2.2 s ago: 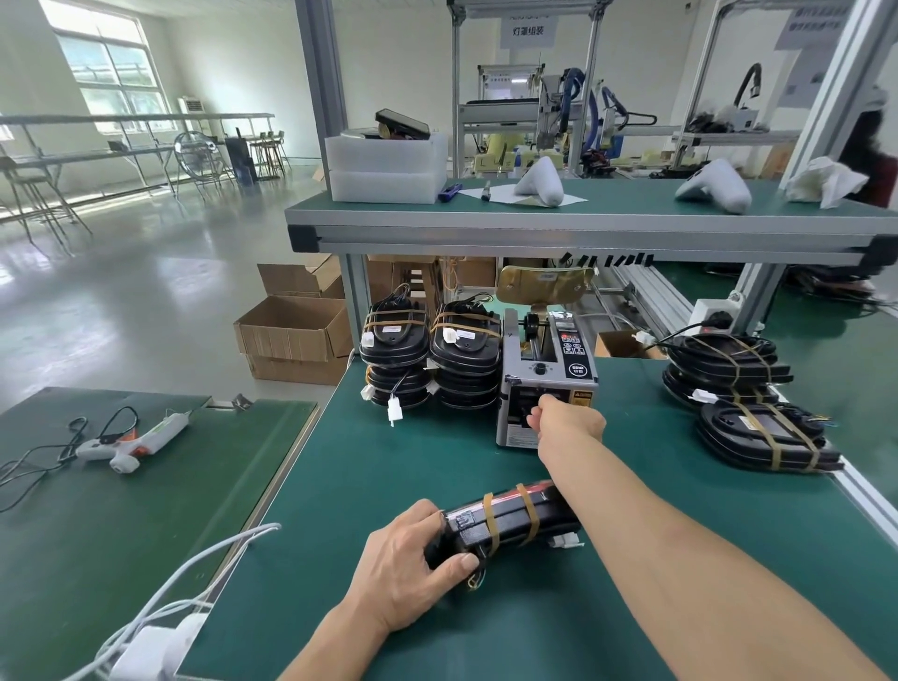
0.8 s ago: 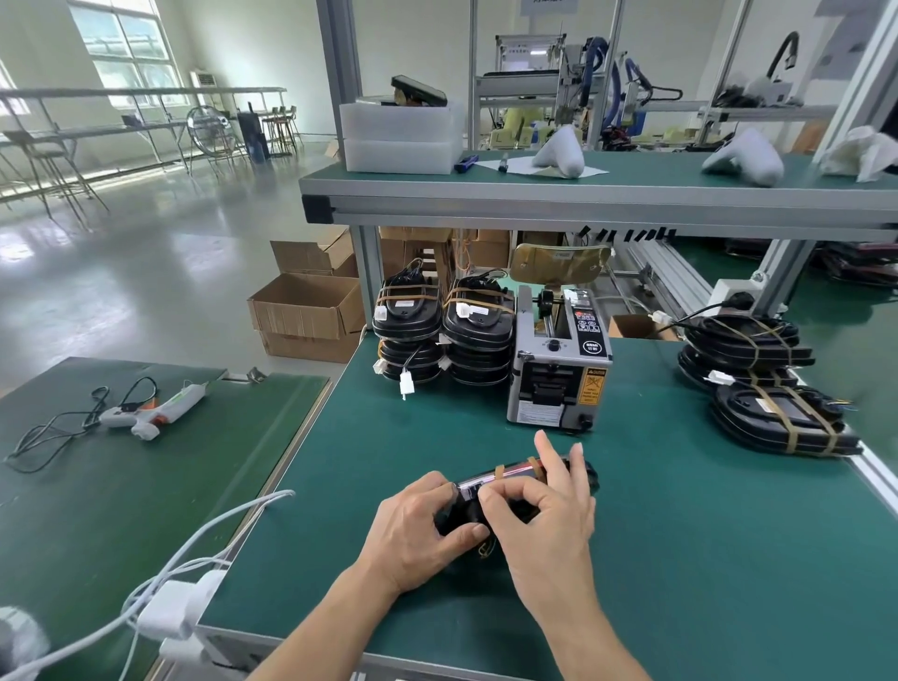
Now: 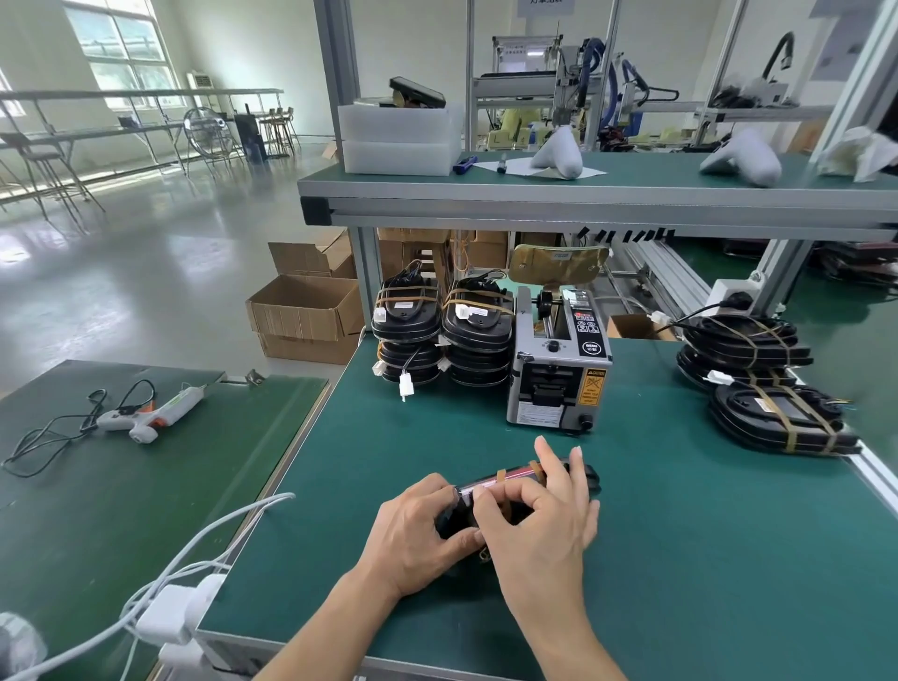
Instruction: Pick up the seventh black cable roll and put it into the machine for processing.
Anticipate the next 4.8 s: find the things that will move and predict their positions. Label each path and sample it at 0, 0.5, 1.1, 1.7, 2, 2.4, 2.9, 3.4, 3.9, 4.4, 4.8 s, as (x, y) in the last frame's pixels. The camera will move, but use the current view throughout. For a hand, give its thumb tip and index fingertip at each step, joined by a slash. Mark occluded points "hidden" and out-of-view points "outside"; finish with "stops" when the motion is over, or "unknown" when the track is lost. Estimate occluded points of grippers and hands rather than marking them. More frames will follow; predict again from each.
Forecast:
right hand: (476, 493)/(482, 513) (476, 495)/(486, 511) (479, 493)/(498, 494) (571, 393)/(561, 388) (552, 387)/(564, 389) (553, 381)/(565, 388) (552, 379)/(567, 389) (575, 411)/(575, 411) (569, 469)/(570, 462) (564, 469)/(563, 469) (567, 470)/(565, 472)

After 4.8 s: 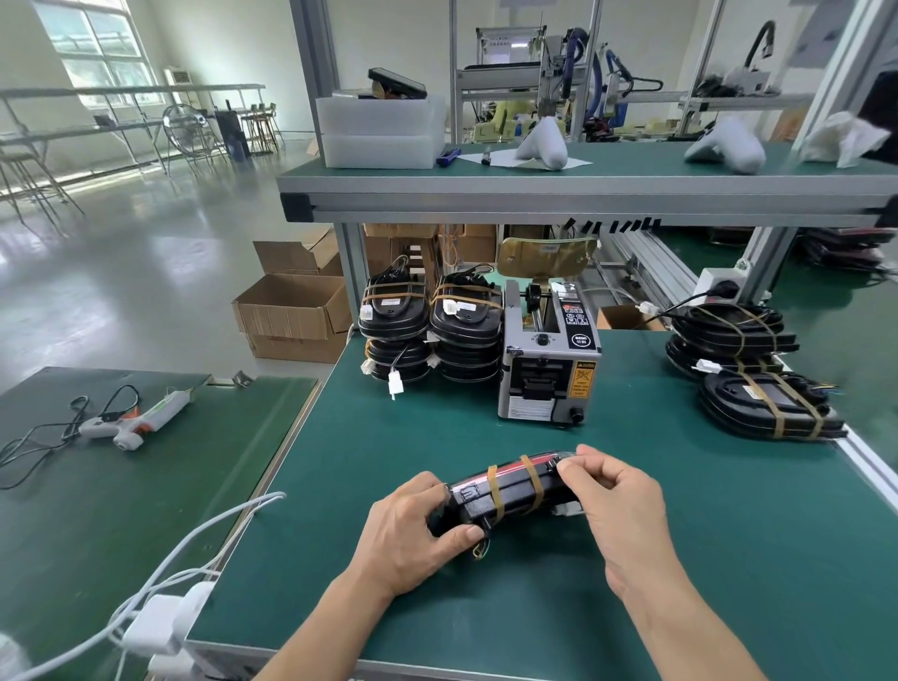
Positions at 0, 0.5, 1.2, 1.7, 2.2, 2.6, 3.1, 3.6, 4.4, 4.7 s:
black oval cable roll with tan bands and red stripe: (511, 490) (512, 490) (512, 490) (511, 490) (512, 490) (510, 491) (508, 485) (488, 482) (491, 492) (490, 490)
left hand: (481, 520)/(450, 514) (481, 522)/(445, 516) (481, 520)/(444, 516) (481, 521)/(448, 515) (482, 522)/(447, 516) (482, 521)/(449, 514) (477, 515)/(462, 499) (476, 525)/(462, 465) (480, 528)/(462, 490) (479, 529)/(467, 490)
right hand: (559, 464)/(557, 466) (558, 465)/(558, 459) (553, 460)/(557, 453) (553, 460)/(559, 453) (568, 460)/(573, 459) (583, 454)/(580, 448) (557, 451)/(558, 447) (454, 482)/(504, 430) (555, 387)/(543, 381) (554, 389)/(542, 389)

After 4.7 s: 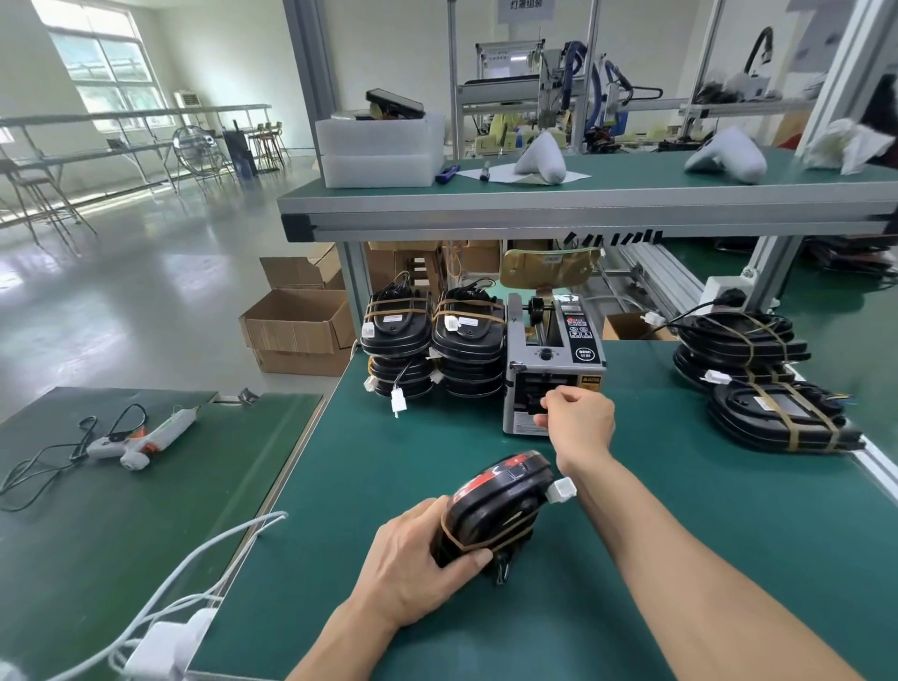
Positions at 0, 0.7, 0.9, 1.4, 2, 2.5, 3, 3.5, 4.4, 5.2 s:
right hand: (559, 404)/(546, 405) (550, 390)/(544, 389) (556, 397)/(553, 395) (538, 442)/(541, 456) (523, 463)/(522, 473) (521, 467)/(522, 481) (523, 465)/(522, 475) (523, 465)/(524, 468) (520, 471)/(524, 484) (518, 467)/(517, 437)

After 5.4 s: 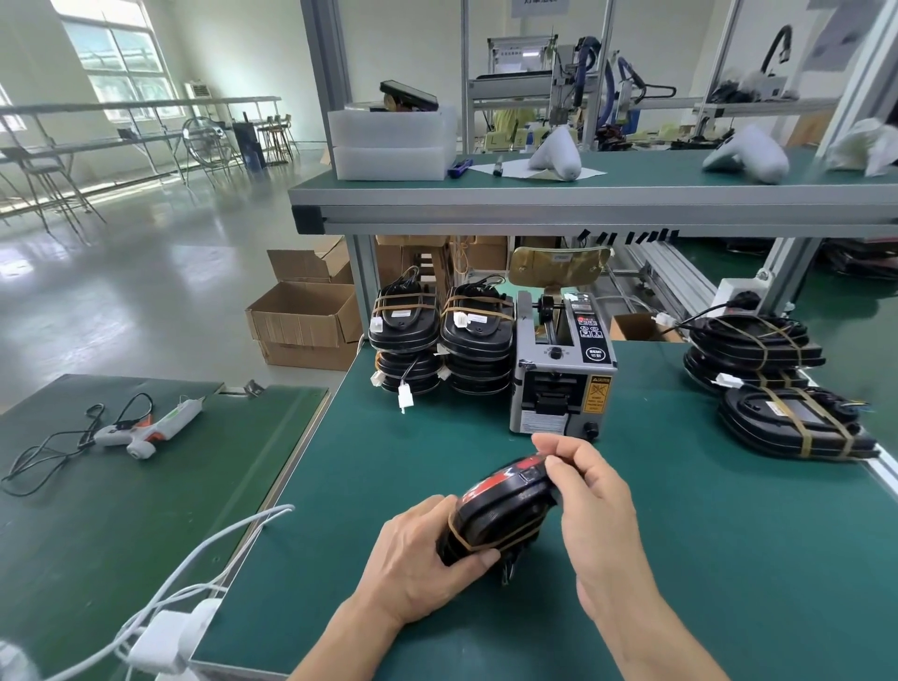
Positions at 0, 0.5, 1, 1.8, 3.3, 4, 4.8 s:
black oval cable roll with tan bands and red stripe: (500, 511) (501, 509) (493, 496) (508, 503) (523, 522) (523, 522) (516, 526)
left hand: (493, 549)/(475, 515) (490, 546)/(472, 524) (486, 533)/(473, 505) (481, 532)/(462, 509) (500, 563)/(470, 533) (499, 564)/(471, 531) (497, 560)/(463, 538)
right hand: (547, 463)/(532, 442) (583, 440)/(537, 437) (545, 441)/(498, 444) (451, 506)/(487, 484) (558, 392)/(562, 397) (548, 400)/(544, 401) (510, 514)/(514, 540)

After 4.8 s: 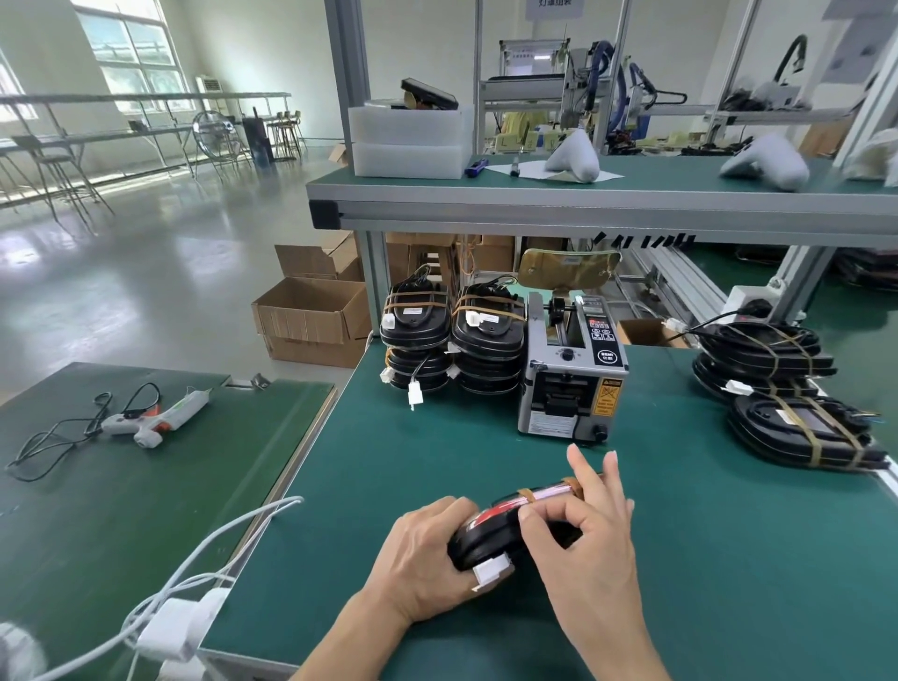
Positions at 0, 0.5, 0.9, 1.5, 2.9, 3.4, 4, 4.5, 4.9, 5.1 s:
right hand: (521, 512)/(526, 539) (520, 514)/(524, 540) (516, 513)/(523, 537) (517, 516)/(522, 538) (526, 509)/(536, 518) (495, 515)/(540, 473) (561, 483)/(553, 471) (593, 410)/(577, 414) (581, 401)/(573, 398) (578, 398)/(575, 397)

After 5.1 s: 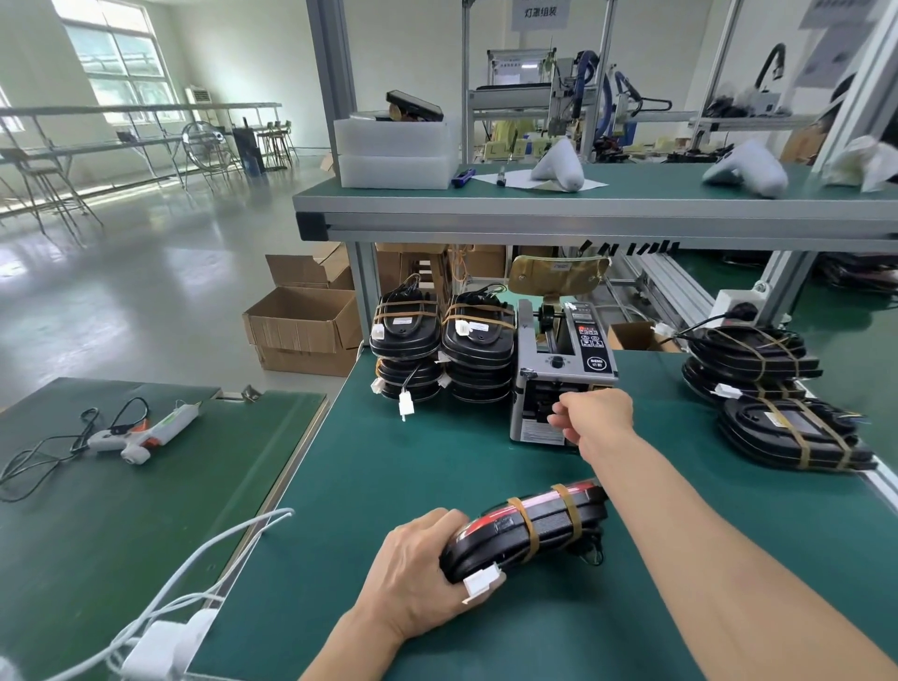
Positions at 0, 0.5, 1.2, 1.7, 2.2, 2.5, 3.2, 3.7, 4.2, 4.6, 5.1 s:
right hand: (569, 405)/(566, 404) (560, 400)/(561, 403) (566, 409)/(565, 413) (605, 496)/(601, 500) (600, 495)/(599, 498) (598, 492)/(597, 494) (593, 478)/(598, 498) (595, 481)/(600, 504) (601, 481)/(604, 481) (584, 483)/(597, 478) (596, 476)/(565, 477)

